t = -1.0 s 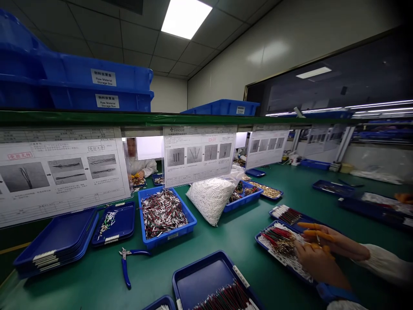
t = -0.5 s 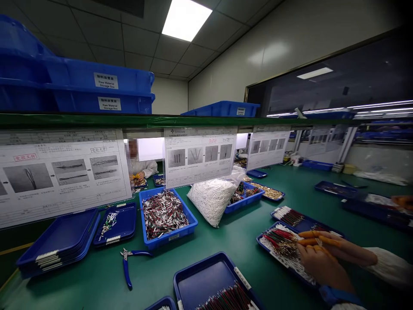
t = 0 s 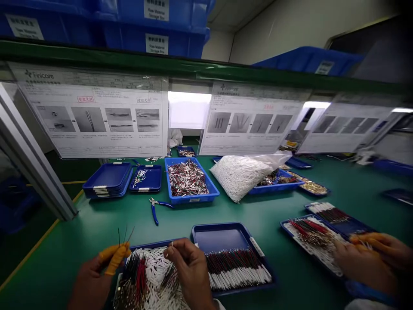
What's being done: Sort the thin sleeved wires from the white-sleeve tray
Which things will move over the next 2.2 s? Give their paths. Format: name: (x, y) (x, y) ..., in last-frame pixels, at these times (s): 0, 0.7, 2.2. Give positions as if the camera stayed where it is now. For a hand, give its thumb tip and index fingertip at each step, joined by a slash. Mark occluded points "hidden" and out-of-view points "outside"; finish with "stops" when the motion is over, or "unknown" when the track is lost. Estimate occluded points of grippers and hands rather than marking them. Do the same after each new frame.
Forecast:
small bunch of thin dark wires: (123, 241) (134, 264) (138, 267)
left hand: (126, 251)/(125, 247) (143, 272)/(146, 266) (146, 278)/(149, 275)

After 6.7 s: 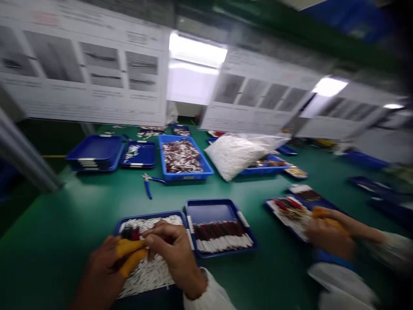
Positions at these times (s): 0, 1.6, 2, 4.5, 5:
small bunch of thin dark wires: (132, 250) (120, 261) (117, 258) hidden (160, 240)
left hand: (148, 249)/(147, 246) (137, 253)/(134, 246) (129, 247)/(131, 247) unknown
right hand: (143, 236)/(142, 241) (131, 243)/(136, 245) (133, 244)/(135, 232) unknown

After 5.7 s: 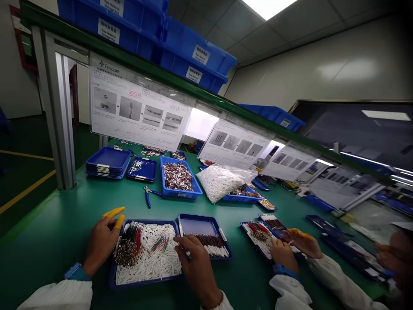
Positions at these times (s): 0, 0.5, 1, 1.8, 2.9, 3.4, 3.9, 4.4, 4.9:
small bunch of thin dark wires: (159, 245) (159, 245) (168, 218) (129, 240) (133, 249) (131, 244) (140, 219) (141, 221) (145, 223)
thin white-sleeved wire: hidden hidden hidden hidden hidden hidden hidden (154, 235) (153, 227)
left hand: (123, 217)/(118, 226) (124, 217)/(118, 227) (134, 217)/(131, 209) (152, 234)/(150, 236) (158, 243)/(153, 254) (155, 238)/(153, 243) (139, 227)/(141, 224) (139, 228)/(142, 226) (143, 229)/(145, 228)
right hand: (179, 246)/(172, 241) (168, 227)/(161, 228) (166, 221)/(165, 224) (163, 218)/(160, 223) (163, 219)/(162, 229) (165, 219)/(163, 225) (159, 225)/(156, 225) (157, 234)/(153, 237) (154, 229)/(152, 234)

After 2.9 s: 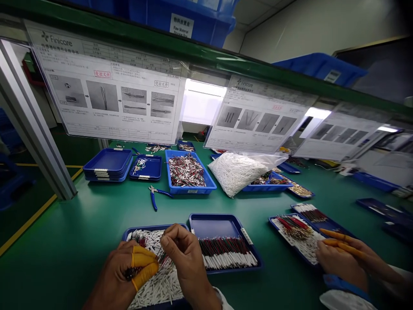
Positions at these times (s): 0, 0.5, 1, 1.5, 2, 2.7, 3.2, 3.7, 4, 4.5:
small bunch of thin dark wires: (132, 270) (129, 265) (141, 230) (142, 232) (147, 234) (146, 241) (147, 236) (146, 238) (132, 257) (132, 257)
thin white-sleeved wire: hidden hidden hidden (160, 246) (153, 241) (151, 247) (150, 247) (168, 224) (175, 222) (169, 225)
left hand: (159, 264)/(155, 278) (155, 258)/(154, 263) (137, 243)/(141, 238) (138, 243)/(142, 239) (142, 245)/(146, 242) (143, 247)/(145, 245) (142, 247)/(147, 243) (147, 246)/(147, 244) (151, 251)/(150, 248) (150, 250)/(150, 249)
right hand: (161, 237)/(162, 247) (164, 235)/(164, 241) (162, 237)/(160, 235) (163, 244)/(159, 249) (156, 244)/(153, 250) (147, 249)/(145, 250) (147, 249)/(143, 251) (165, 224)/(164, 220) (174, 218)/(176, 219) (168, 223)/(169, 222)

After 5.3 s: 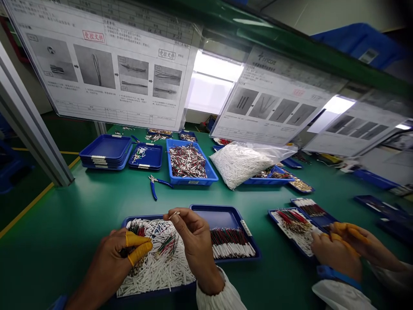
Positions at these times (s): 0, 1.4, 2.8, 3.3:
thin white-sleeved wire: (173, 214) (165, 221) (165, 222) (169, 221)
right hand: (172, 214)/(168, 213) (167, 220)/(164, 216) (169, 221)/(160, 219) (172, 223)/(161, 222)

